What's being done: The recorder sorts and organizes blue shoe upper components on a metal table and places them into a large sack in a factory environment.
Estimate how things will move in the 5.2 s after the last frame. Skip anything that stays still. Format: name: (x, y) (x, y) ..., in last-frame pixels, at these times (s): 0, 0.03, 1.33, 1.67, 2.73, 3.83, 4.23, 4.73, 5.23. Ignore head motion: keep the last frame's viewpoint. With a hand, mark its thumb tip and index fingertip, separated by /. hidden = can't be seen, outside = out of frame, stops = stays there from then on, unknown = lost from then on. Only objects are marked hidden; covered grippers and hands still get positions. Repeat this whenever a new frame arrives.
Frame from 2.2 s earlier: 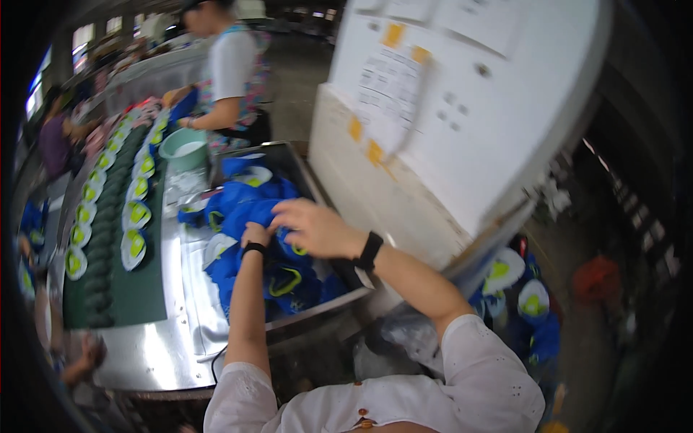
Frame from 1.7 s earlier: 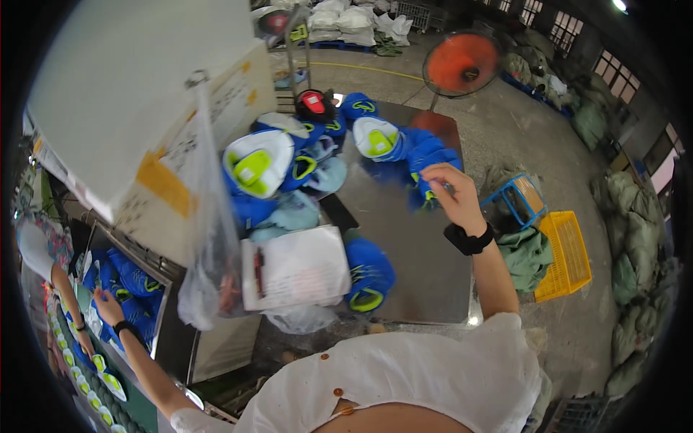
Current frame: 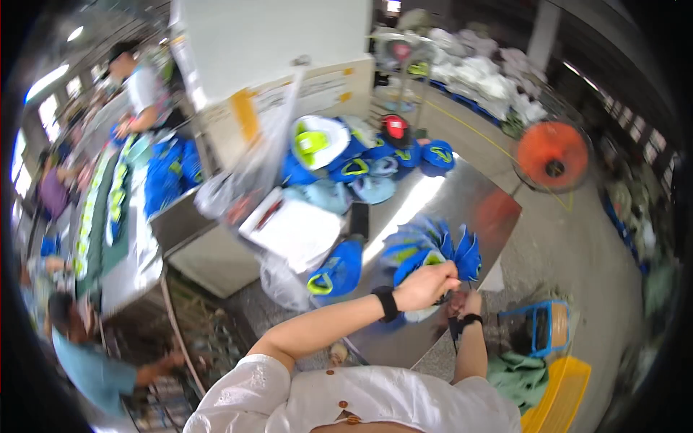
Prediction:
stack of blue shoe uppers: (428, 252) (413, 266) hidden hidden hidden hidden hidden hidden hidden
left hand: (448, 277)/(443, 274) (450, 287)/(444, 282) outside unknown
right hand: (453, 287)/(446, 287) (461, 289)/(451, 290) outside unknown

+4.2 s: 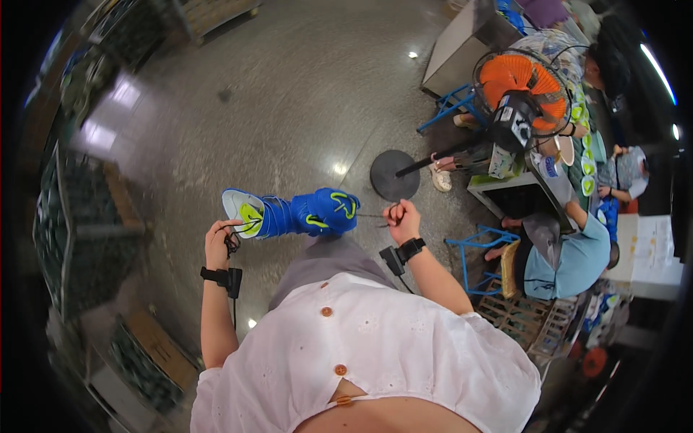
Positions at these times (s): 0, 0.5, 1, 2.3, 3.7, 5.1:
stack of blue shoe uppers: (292, 213) (310, 70) (352, 27) (503, 16) (508, 3) hidden
black cord: (371, 216) (256, 78) (321, 10) hidden hidden (339, 137)
left hand: (224, 231)/(232, 226) (235, 84)/(236, 84) (322, 1)/(325, 2) (491, 5)/(493, 9) (400, 6)/(399, 10) (381, 134)/(376, 142)
right hand: (402, 201)/(402, 215) (379, 65)/(368, 68) (377, 61)/(380, 66) (494, 11)/(497, 15) outside (325, 144)/(317, 150)

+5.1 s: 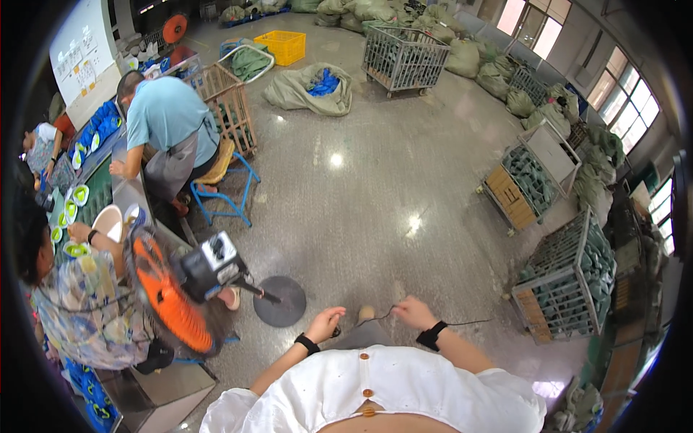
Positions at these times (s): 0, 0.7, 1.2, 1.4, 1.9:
black cord: (379, 317) (371, 147) (356, 98) (341, 93) (310, 80)
left hand: (338, 316)/(343, 310) (357, 174)/(356, 180) (334, 111)/(334, 117) (322, 83)/(328, 86) (297, 76)/(299, 80)
right hand: (394, 311)/(398, 310) (393, 120)/(390, 124) (383, 86)/(381, 88) (368, 101)/(368, 105) (342, 92)/(345, 94)

